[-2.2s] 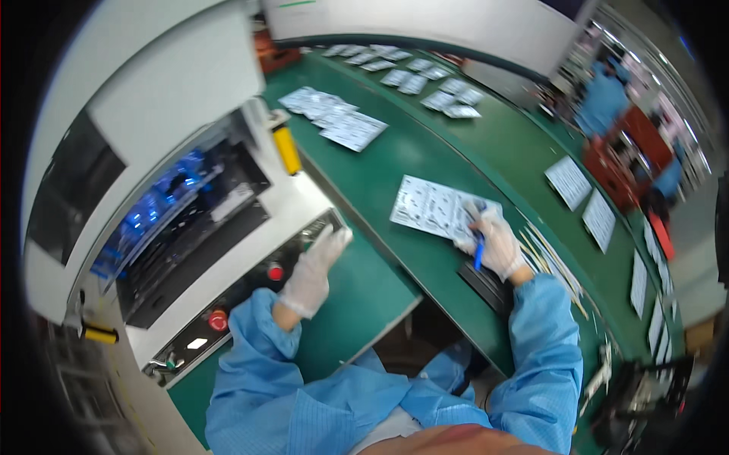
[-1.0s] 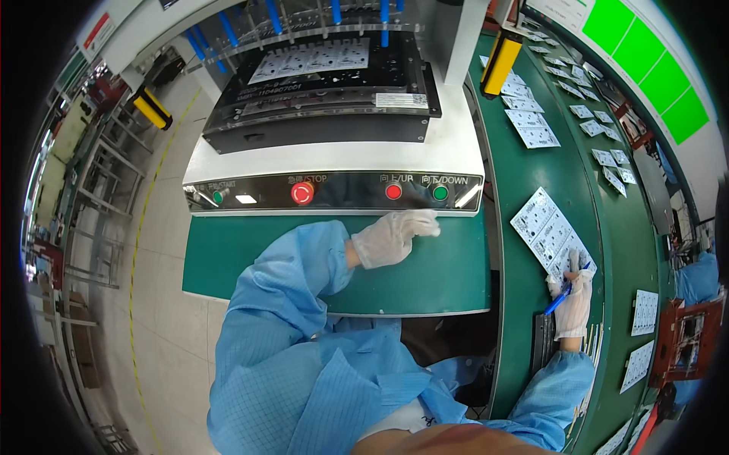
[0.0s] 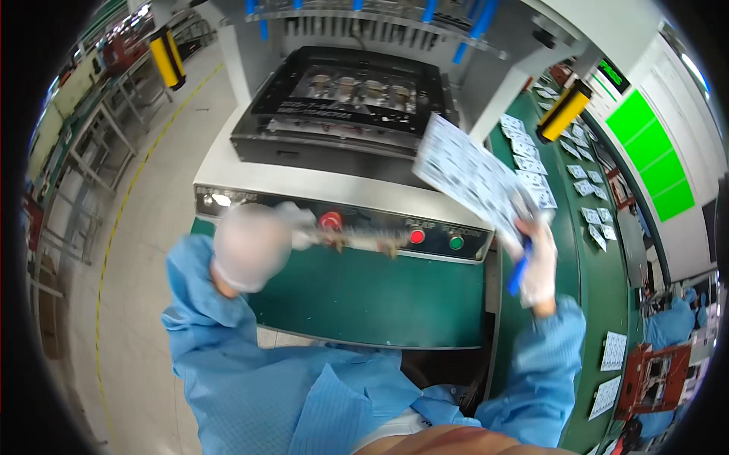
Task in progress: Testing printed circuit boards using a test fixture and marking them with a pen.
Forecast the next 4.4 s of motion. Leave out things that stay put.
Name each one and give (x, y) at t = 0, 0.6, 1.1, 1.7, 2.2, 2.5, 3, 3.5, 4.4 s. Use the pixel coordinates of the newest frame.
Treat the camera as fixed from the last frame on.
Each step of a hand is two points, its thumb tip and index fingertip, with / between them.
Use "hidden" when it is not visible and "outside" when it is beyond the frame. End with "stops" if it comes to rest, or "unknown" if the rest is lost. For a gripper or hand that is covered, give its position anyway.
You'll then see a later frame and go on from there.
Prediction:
blue pen: (519, 271) (420, 76) (364, 95) (432, 291) (297, 340) (431, 338) outside outside outside
four-board circuit panel: (347, 237) (328, 295) (328, 295) (328, 295) (327, 298) (400, 267) (549, 407) (545, 423) (530, 423)
four-board circuit panel: (473, 180) (361, 93) (343, 89) (360, 97) (360, 97) hidden hidden hidden hidden
left hand: (295, 224)/(299, 213) (250, 220)/(251, 201) (239, 196)/(240, 178) (216, 217)/(220, 202) (213, 216)/(211, 197) (287, 248)/(297, 224) (531, 376)/(545, 345) (561, 368)/(561, 379) (550, 364)/(551, 374)
right hand: (498, 238)/(516, 218) (385, 74)/(397, 73) (356, 80)/(369, 86) (447, 262)/(454, 261) (301, 312)/(306, 290) (423, 310)/(421, 290) outside (505, 453)/(513, 453) outside

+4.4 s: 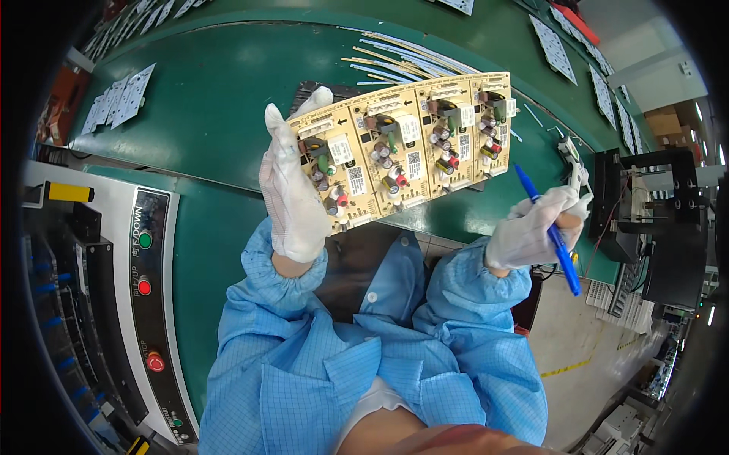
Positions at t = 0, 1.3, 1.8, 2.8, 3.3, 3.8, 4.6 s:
blue pen: (549, 230) (526, 157) (521, 122) (433, 155) (493, 81) (472, 23) outside
four-board circuit panel: (404, 148) (392, 119) (386, 131) (370, 125) (311, 65) outside outside
small circuit board: hidden hidden hidden hidden (435, 97) (419, 32) outside
small circuit board: hidden hidden hidden hidden (470, 135) (470, 65) outside
left hand: (264, 123)/(320, 97) (295, 57)/(319, 63) (270, 84)/(279, 80) (355, 105)/(356, 96) (292, 43)/(317, 6) (279, 6)/outside outside
right hand: (547, 189)/(542, 185) (487, 126)/(506, 95) (500, 86)/(489, 82) (416, 122)/(425, 104) (466, 57)/(466, 59) outside outside

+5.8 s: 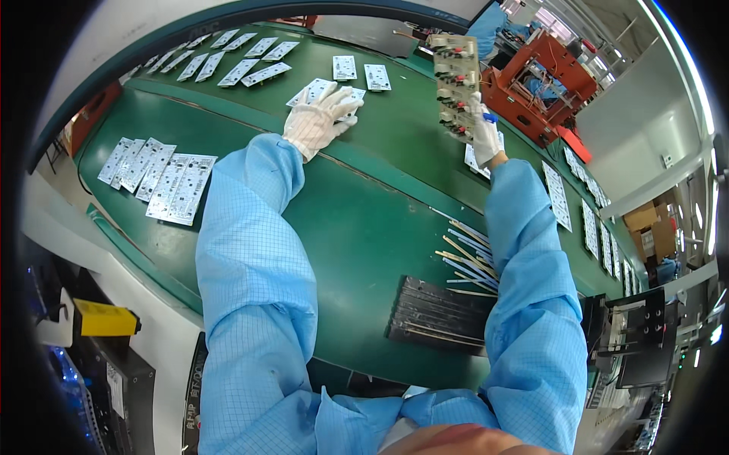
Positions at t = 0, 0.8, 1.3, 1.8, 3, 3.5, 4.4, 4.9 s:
blue pen: (489, 117) (574, 391) (562, 422) (561, 423) outside hidden hidden outside
four-board circuit panel: (456, 89) (598, 325) (593, 376) (592, 383) outside hidden hidden hidden
thin board edge strips: (444, 333) (444, 333) (529, 349) (511, 288) hidden hidden hidden hidden
left hand: (344, 119)/(354, 101) (481, 354)/(488, 320) (523, 339)/(512, 336) (506, 289)/(500, 262) unknown
right hand: (473, 99)/(463, 97) (586, 377)/(583, 348) (578, 415)/(582, 383) (577, 416)/(584, 387) outside unknown

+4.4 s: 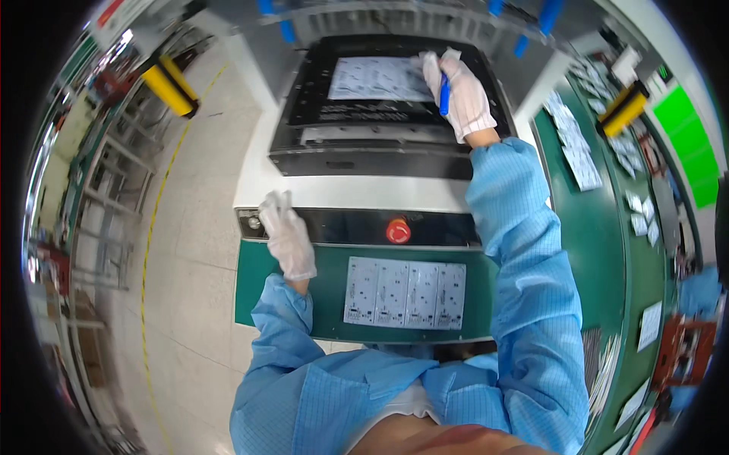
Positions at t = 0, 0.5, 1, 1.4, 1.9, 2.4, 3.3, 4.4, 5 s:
blue pen: (444, 93) (493, 276) (380, 343) (585, 403) (580, 399) outside outside outside outside
four-board circuit panel: (404, 293) (404, 293) (399, 288) (595, 334) (632, 356) (624, 371) (613, 396) (586, 402) (582, 408)
left hand: (292, 215)/(284, 195) (283, 236)/(266, 219) (288, 258)/(272, 233) (545, 350)/(552, 303) (638, 311)/(635, 322) (639, 314)/(638, 332) (634, 346)/(630, 360) (629, 343)/(607, 371) (615, 371)/(616, 366)
right hand: (430, 71)/(440, 74) (502, 249)/(511, 240) (377, 307)/(378, 289) (597, 383)/(610, 361) (597, 389)/(593, 392) outside (597, 445)/(591, 446) (576, 441)/(597, 439) (580, 443)/(593, 441)

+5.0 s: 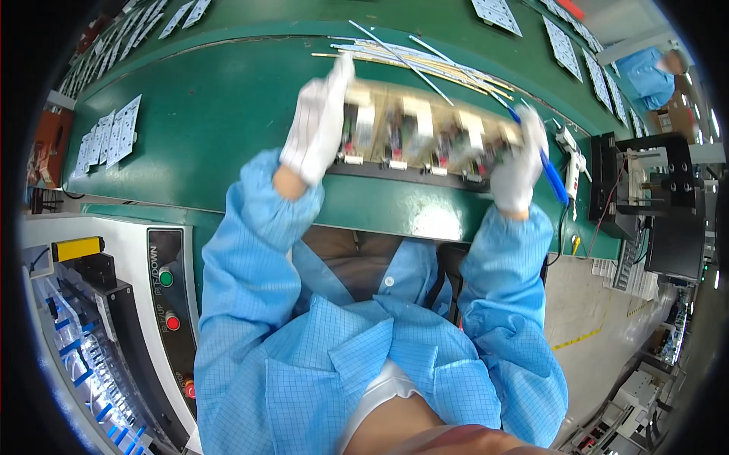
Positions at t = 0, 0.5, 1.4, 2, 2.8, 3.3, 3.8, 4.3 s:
blue pen: (544, 165) (537, 150) (459, 173) (452, 140) (464, 31) outside outside (380, 11)
four-board circuit panel: (424, 134) (429, 167) (392, 141) (389, 121) outside outside stops
small circuit board: hidden hidden hidden hidden (391, 60) outside stops
small circuit board: hidden hidden hidden hidden (463, 83) outside outside outside
left hand: (356, 77)/(360, 62) (334, 142)/(315, 103) (386, 123)/(365, 115) (380, 80)/(381, 77) (279, 20)/(273, 0) (284, 16)/outside (265, 1)/outside (254, 1)/outside
right hand: (502, 131)/(512, 105) (512, 111)/(502, 99) (433, 138)/(438, 130) (433, 105)/(449, 99) (415, 8)/(417, 4) outside outside (366, 8)/outside

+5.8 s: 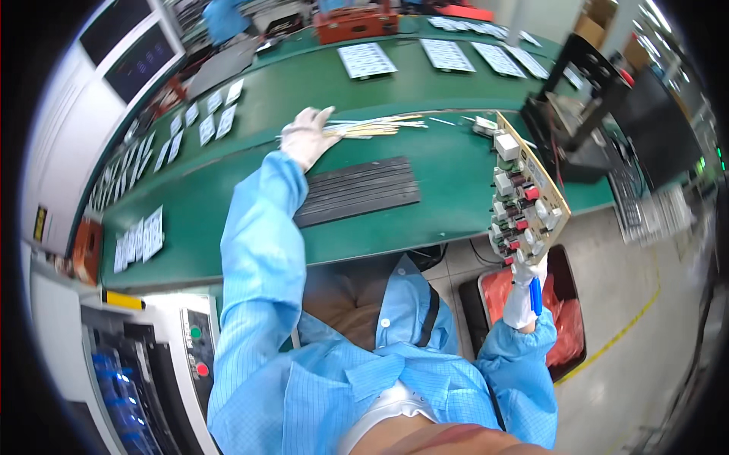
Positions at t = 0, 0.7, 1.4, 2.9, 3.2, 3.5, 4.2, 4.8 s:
blue pen: (535, 293) (265, 205) (265, 193) (271, 194) (266, 206) (265, 209) (139, 384) (150, 406)
four-board circuit panel: hidden (138, 417) (138, 417) (133, 404) (119, 402) (179, 435) (274, 418) (274, 418)
four-board circuit panel: (526, 193) (230, 204) (222, 197) (222, 200) (218, 205) (216, 209) (133, 411) (142, 410)
left hand: (339, 136)/(330, 109) (216, 361)/(203, 353) outside (142, 423)/(136, 424) (124, 431)/(117, 424) outside outside outside
right hand: (525, 248)/(518, 238) (255, 208)/(245, 172) (257, 191)/(231, 175) (255, 192)/(239, 175) (251, 205)/(234, 184) (249, 205)/(234, 186) (137, 395)/(124, 381) (144, 419)/(141, 401)

